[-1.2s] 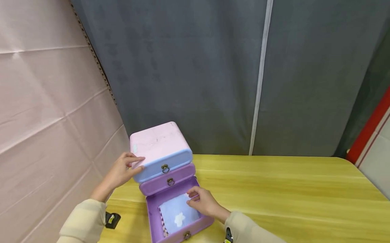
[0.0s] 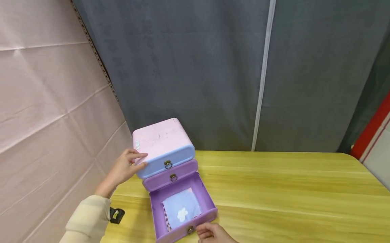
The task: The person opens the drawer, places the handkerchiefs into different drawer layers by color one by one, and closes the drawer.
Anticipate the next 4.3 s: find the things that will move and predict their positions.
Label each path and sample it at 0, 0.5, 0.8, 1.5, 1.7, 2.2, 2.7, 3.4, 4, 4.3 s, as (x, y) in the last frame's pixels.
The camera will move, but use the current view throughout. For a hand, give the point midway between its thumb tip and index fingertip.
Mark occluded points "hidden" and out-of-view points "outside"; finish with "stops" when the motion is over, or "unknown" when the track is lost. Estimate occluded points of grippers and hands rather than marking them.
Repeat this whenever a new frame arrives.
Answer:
purple drawer with ring pull: (182, 211) (182, 211) (182, 212) (182, 211) (181, 211) (180, 206) (178, 201) (177, 196) (176, 192) hidden
right hand: (198, 239) (194, 239) (193, 237) (190, 234) (189, 232) (187, 222) (183, 213) (180, 203) (180, 197) unknown

